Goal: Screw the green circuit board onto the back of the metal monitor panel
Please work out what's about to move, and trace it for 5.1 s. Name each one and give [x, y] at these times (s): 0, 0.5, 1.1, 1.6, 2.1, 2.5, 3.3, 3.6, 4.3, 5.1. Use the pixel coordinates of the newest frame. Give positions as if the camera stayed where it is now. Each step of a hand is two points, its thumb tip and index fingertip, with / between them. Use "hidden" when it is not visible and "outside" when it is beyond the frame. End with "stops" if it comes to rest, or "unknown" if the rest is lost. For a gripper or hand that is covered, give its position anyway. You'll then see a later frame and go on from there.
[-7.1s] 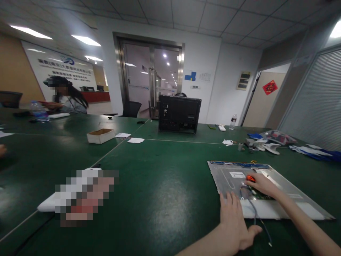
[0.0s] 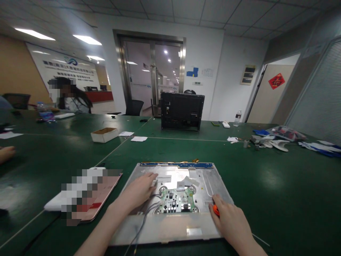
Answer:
orange and black screwdriver: [216, 210] [211, 207] [205, 195] [205, 191] [201, 184] [187, 174] [202, 171] [199, 173] [186, 165] [205, 170]
green circuit board: [178, 201] [178, 201] [178, 201] [178, 201] [178, 201] [178, 201] [178, 201] [178, 201] [177, 201] [185, 200]
left hand: [152, 187]/[158, 177] [157, 185]/[162, 183] [162, 184]/[164, 187] [162, 180]/[164, 180] [162, 180]/[165, 180] [165, 182]/[166, 183] [164, 182]/[164, 184] [163, 181]/[163, 183] [165, 185]/[164, 188] [176, 186]/[176, 187]
right hand: [213, 207]/[211, 198] [208, 206]/[203, 197] [202, 196]/[199, 196] [200, 198]/[198, 195] [199, 188]/[198, 189] [187, 178]/[186, 179] [201, 177]/[200, 174] [198, 175]/[197, 177] [182, 166]/[180, 168] [205, 159]/[200, 171]

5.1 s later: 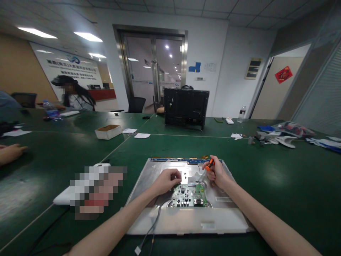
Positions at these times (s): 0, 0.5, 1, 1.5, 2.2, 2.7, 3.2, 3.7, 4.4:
orange and black screwdriver: [209, 166] [205, 162] [205, 165] [205, 165] [202, 158] [196, 158] [191, 154] [188, 160] [183, 163]
left hand: [180, 181]/[180, 182] [182, 183]/[182, 182] [180, 186]/[181, 186] [181, 183]/[183, 184] [181, 184]/[180, 186] [180, 185]/[181, 187] [179, 187]/[180, 189] [178, 188]/[180, 187] [176, 188]/[179, 188]
right hand: [209, 155]/[204, 167] [206, 150]/[200, 160] [207, 151]/[201, 162] [206, 152]/[200, 162] [203, 150]/[201, 157] [191, 156]/[193, 157] [186, 155]/[194, 146] [184, 165]/[188, 149] [179, 170]/[182, 152]

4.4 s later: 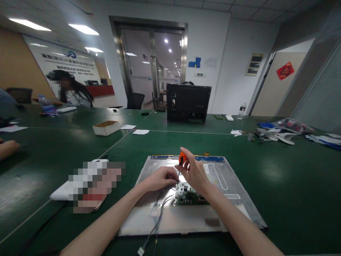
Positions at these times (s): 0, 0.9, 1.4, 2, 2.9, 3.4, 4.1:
right hand: [177, 166]/[181, 148] [180, 167]/[180, 148] [179, 169]/[180, 149] [178, 167]/[180, 149] [172, 162]/[178, 155] [180, 163]/[176, 161] [181, 162]/[176, 158]

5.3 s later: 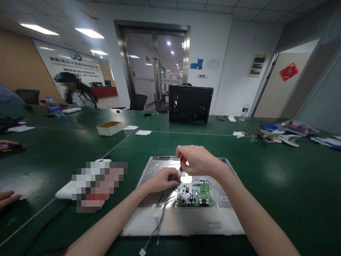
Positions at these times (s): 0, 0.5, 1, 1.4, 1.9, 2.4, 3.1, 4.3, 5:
right hand: [185, 163]/[180, 160] [180, 164]/[182, 160] [175, 163]/[183, 158] [183, 163]/[180, 159] [184, 165]/[180, 160] [180, 164]/[182, 159] [182, 165]/[180, 161] [180, 165]/[182, 160] [171, 161]/[183, 160]

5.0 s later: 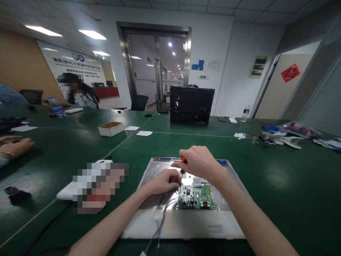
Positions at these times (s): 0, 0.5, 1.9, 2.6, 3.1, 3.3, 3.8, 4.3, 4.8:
right hand: [173, 163]/[184, 162] [177, 161]/[185, 161] [181, 162]/[182, 157] [174, 162]/[181, 158] [179, 162]/[181, 157] [176, 164]/[182, 159] [175, 162]/[182, 157] [178, 162]/[182, 159] [181, 163]/[182, 159]

